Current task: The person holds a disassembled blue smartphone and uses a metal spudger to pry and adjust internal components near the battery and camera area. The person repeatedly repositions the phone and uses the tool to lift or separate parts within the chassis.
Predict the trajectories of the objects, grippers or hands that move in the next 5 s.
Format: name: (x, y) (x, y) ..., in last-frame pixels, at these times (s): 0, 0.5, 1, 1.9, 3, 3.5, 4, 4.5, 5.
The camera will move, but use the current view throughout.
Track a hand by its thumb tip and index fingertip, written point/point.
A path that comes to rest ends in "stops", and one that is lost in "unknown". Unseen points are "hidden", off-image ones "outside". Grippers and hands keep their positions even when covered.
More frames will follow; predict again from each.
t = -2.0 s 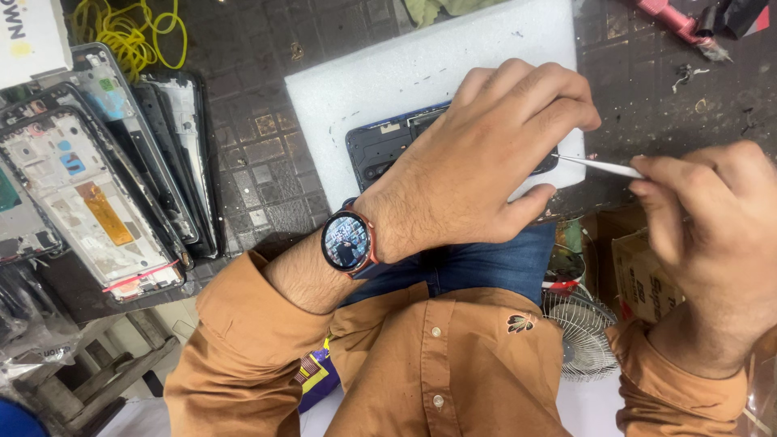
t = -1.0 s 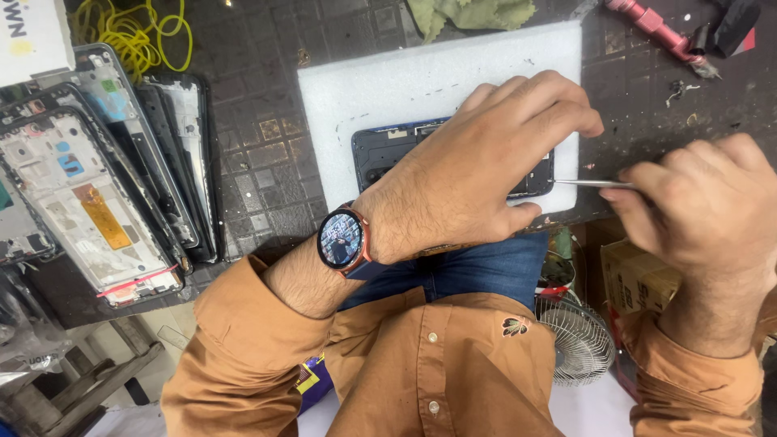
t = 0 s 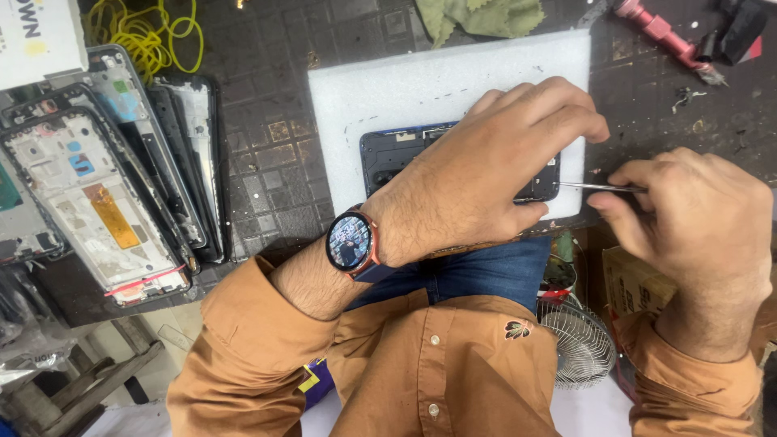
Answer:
metal tweezers: (625, 188) (628, 190) (645, 191) (691, 221) (614, 231) (615, 231) (600, 241) (639, 247) (606, 228)
left hand: (543, 212)/(600, 133) (546, 212)/(602, 131) (596, 190)/(591, 174) (543, 137)/(522, 126) (538, 213)/(527, 213) (525, 216)/(515, 218) (510, 252)/(498, 223) (544, 180)/(488, 157) (545, 217)/(533, 211)
right hand: (590, 198)/(627, 180) (599, 197)/(632, 177) (618, 190)/(655, 180) (674, 226)/(686, 213) (587, 214)/(602, 213) (589, 215)/(600, 218) (604, 227)/(611, 230) (640, 240)/(655, 254) (600, 216)/(618, 221)

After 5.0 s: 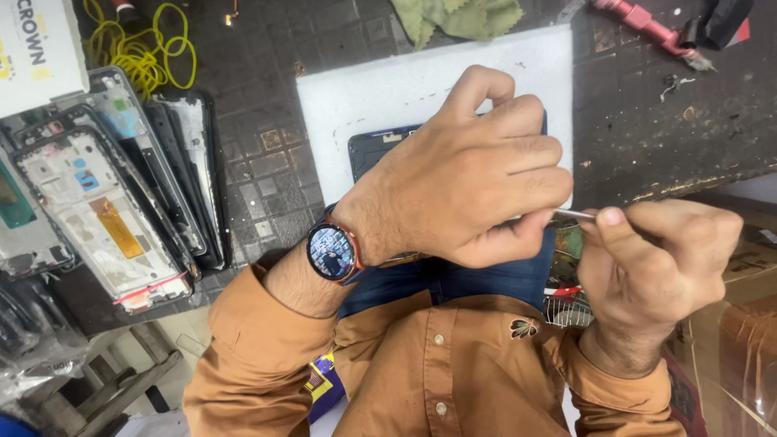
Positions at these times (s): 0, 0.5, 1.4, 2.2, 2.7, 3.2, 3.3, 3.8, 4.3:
metal tweezers: (592, 218) (583, 226) (595, 220) (598, 244) (636, 252) (603, 236) (600, 236) (697, 251) (708, 246)
left hand: (525, 210)/(512, 205) (537, 240)/(513, 217) (525, 206)/(509, 196) (543, 173)/(525, 189) (518, 160)/(484, 147) (536, 212)/(515, 210) (525, 206)/(511, 212) (487, 162)/(476, 156) (461, 147)/(427, 159)
right hand: (588, 207)/(602, 211) (599, 220)/(607, 226) (583, 215)/(605, 210) (608, 248)/(625, 250) (631, 249)/(654, 256) (586, 226)/(607, 229) (583, 224)/(603, 231) (694, 235)/(711, 237) (701, 268)/(721, 249)

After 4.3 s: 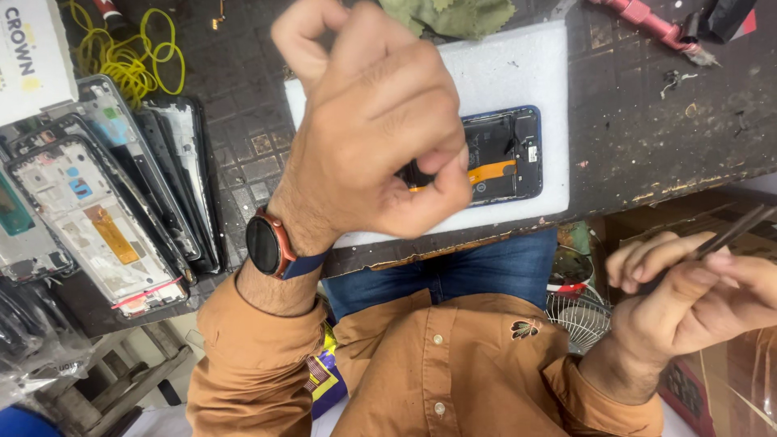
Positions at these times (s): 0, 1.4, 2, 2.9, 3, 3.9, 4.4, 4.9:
metal tweezers: (710, 248) (611, 236) (643, 227) (593, 257) (566, 261) (550, 265) (561, 267) (561, 267)
left hand: (447, 151)/(411, 165) (454, 97)/(446, 89) (489, 168)/(468, 112) (488, 180)/(472, 114) (489, 181)/(473, 114) (488, 177)/(474, 117) stops
right hand: (702, 271)/(724, 250) (590, 222)/(610, 218) (601, 213)/(627, 216) (576, 240)/(610, 237) (552, 248)/(578, 250) (527, 253)/(565, 264) (540, 241)/(575, 250) (541, 242)/(572, 256)

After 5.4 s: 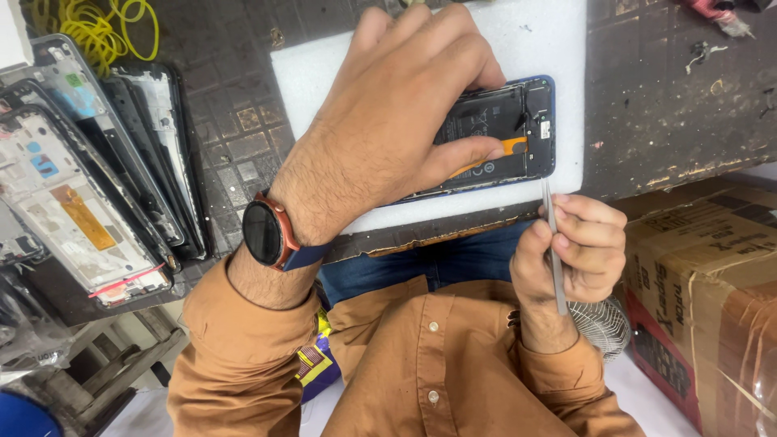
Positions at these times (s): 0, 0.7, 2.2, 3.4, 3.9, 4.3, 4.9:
metal tweezers: (555, 248) (564, 253) (560, 253) (553, 253) (535, 248) (536, 245) (561, 247)
left hand: (499, 159)/(488, 89) (499, 161)/(489, 87) (499, 164)/(492, 91) (503, 162)/(494, 89) (503, 160)/(493, 89) (501, 162)/(492, 89) (500, 159)/(515, 92)
right hand: (536, 220)/(565, 237) (544, 224)/(577, 238) (545, 221)/(574, 240) (544, 214)/(570, 238) (540, 209)/(547, 241) (545, 202)/(549, 235) (535, 216)/(565, 231)

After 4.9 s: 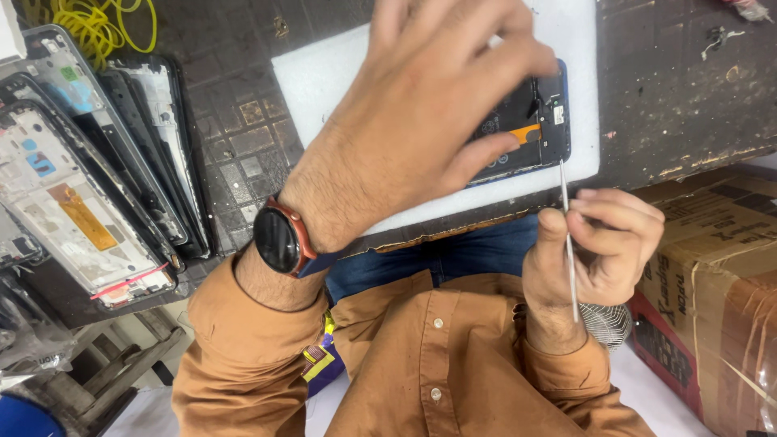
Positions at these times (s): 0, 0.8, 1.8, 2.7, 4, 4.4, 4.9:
metal tweezers: (569, 240) (577, 240) (588, 230) (577, 228) (571, 228) (563, 220) (559, 217)
left hand: (510, 151)/(528, 82) (547, 176)/(556, 187) (564, 185)/(609, 138) (564, 186)/(602, 140) (563, 196)/(553, 179) (563, 190)/(558, 179) (557, 194)/(559, 174)
right hand: (543, 209)/(573, 225) (562, 259)/(593, 242) (593, 235)/(600, 235) (565, 222)/(580, 224) (563, 233)/(567, 239) (592, 214)/(563, 249) (587, 214)/(552, 247)

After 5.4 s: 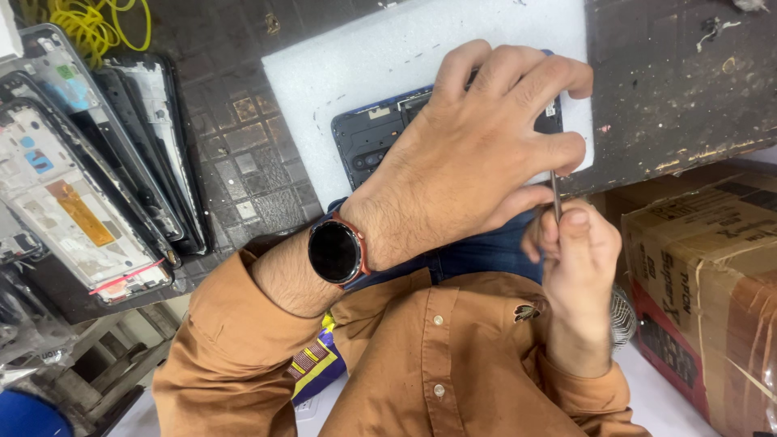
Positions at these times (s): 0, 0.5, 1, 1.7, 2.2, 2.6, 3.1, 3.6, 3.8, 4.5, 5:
right hand: (585, 211)/(550, 236) (557, 210)/(550, 213) (552, 219)/(555, 225) (553, 212)/(559, 205) (567, 196)/(553, 237) (554, 216)/(542, 224) (560, 201)/(568, 255) (561, 203)/(552, 245) (556, 216)/(544, 224) (585, 208)/(542, 237) (593, 216)/(552, 238)

